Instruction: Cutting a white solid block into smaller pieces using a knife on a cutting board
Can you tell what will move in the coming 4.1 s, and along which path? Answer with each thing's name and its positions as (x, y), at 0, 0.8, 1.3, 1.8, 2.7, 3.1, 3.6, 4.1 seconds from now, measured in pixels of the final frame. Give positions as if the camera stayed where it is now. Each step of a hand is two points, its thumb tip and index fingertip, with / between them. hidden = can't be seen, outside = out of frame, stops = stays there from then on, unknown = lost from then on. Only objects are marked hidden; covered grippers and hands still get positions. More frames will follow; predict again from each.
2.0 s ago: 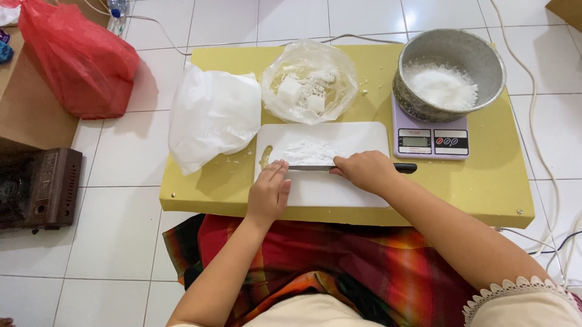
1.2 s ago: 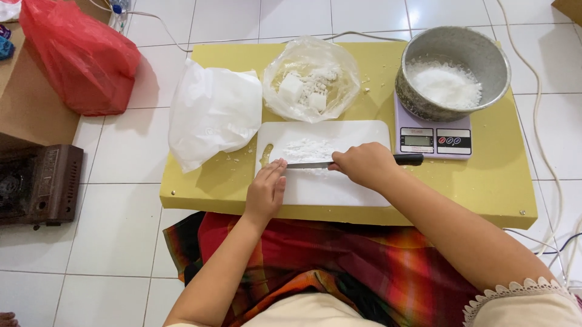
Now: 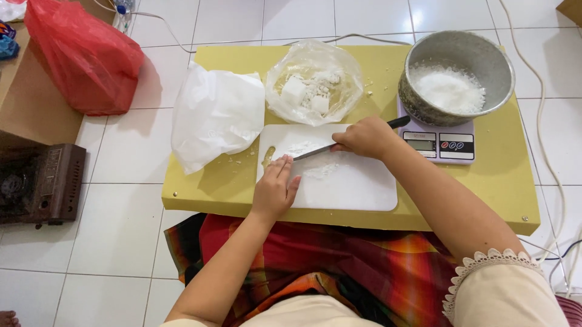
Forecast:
black-handled kitchen knife: (343, 144) (341, 140) (346, 146) (348, 158) (323, 186) (338, 193) (354, 142) (352, 136)
left hand: (301, 179)/(292, 163) (298, 168)/(289, 153) (294, 162)/(291, 148) (286, 156)/(287, 146) (266, 167)/(261, 147) (281, 170)/(285, 156) (290, 147)/(291, 145) (298, 154)/(296, 158)
right hand: (335, 149)/(342, 141) (334, 145)/(343, 140) (335, 150)/(348, 149) (337, 157)/(347, 158) (326, 191)/(329, 188) (339, 195)/(336, 189) (352, 147)/(351, 141) (363, 137)/(346, 134)

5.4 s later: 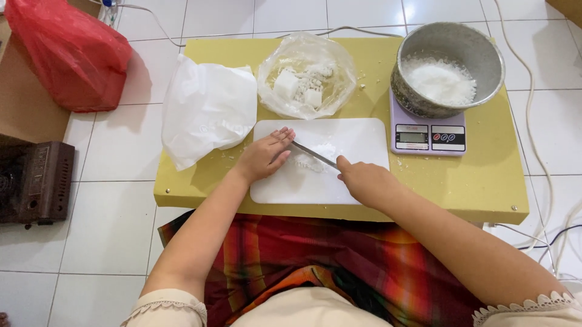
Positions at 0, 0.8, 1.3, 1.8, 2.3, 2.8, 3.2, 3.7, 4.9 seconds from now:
black-handled kitchen knife: (339, 168) (338, 172) (344, 154) (341, 140) (339, 127) (339, 138) (339, 144) stops
left hand: (289, 153)/(296, 137) (285, 151)/(293, 136) (285, 155)/(284, 143) (295, 167)/(285, 151) (301, 170)/(286, 151) (287, 177)/(282, 157) (302, 192)/(288, 168) stops
right hand: (344, 177)/(346, 171) (338, 178)/(342, 174) (343, 158)/(347, 152) (341, 141)/(342, 139) (337, 129)/(338, 127) (337, 141)/(336, 140) (336, 146)/(335, 144) stops

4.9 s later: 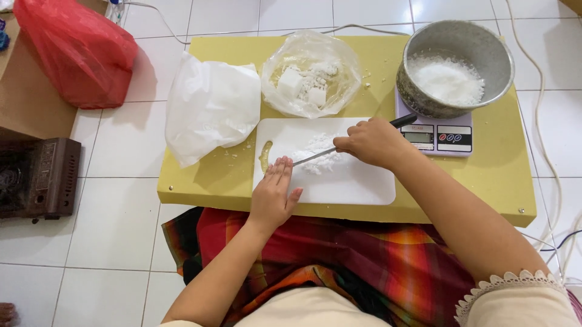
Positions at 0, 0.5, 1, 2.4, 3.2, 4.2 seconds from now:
black-handled kitchen knife: (346, 144) (345, 156) (344, 160) (344, 155) (343, 156) (344, 173)
left hand: (302, 189)/(292, 163) (301, 173)/(296, 149) (298, 176)/(296, 151) (293, 182)/(291, 157) (299, 181)/(295, 156) (296, 184)/(296, 159)
right hand: (344, 146)/(339, 146) (341, 157)/(337, 152) (340, 160)/(336, 154) (339, 156)/(333, 153) (338, 157)/(334, 153) (337, 171)/(335, 166)

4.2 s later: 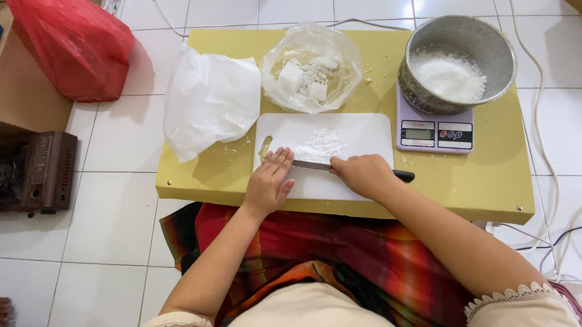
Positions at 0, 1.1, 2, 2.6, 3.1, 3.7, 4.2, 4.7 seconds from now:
black-handled kitchen knife: (343, 170) (344, 145) (348, 120) (347, 169) (350, 153) (344, 155) (346, 153) (345, 144)
left hand: (295, 181)/(295, 156) (303, 172)/(297, 147) (302, 144)/(301, 126) (286, 162)/(288, 164) (295, 145)/(297, 146) (292, 150)/(300, 140) (302, 163)/(300, 138) (304, 165)/(297, 138)
right hand: (336, 168)/(334, 163) (341, 148)/(337, 144) (349, 120)/(346, 120) (340, 172)/(342, 166) (347, 155)/(342, 150) (347, 159)/(341, 152) (348, 157)/(344, 150) (345, 144)/(336, 136)

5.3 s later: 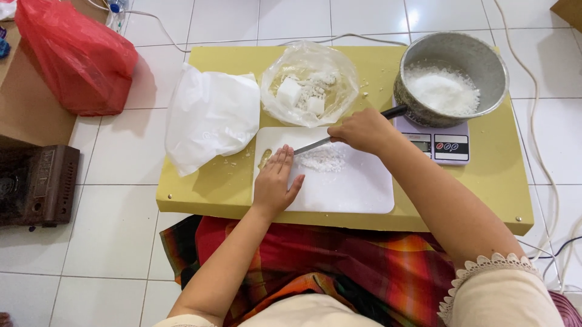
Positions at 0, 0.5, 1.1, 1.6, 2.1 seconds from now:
left hand: (304, 175)/(294, 151) (302, 173)/(290, 151) (297, 171)/(286, 150) (295, 181)/(292, 157) (291, 172)/(291, 154)
right hand: (336, 137)/(332, 134) (331, 135)/(329, 133) (330, 137)/(326, 135) (342, 142)/(339, 137) (355, 143)/(337, 141)

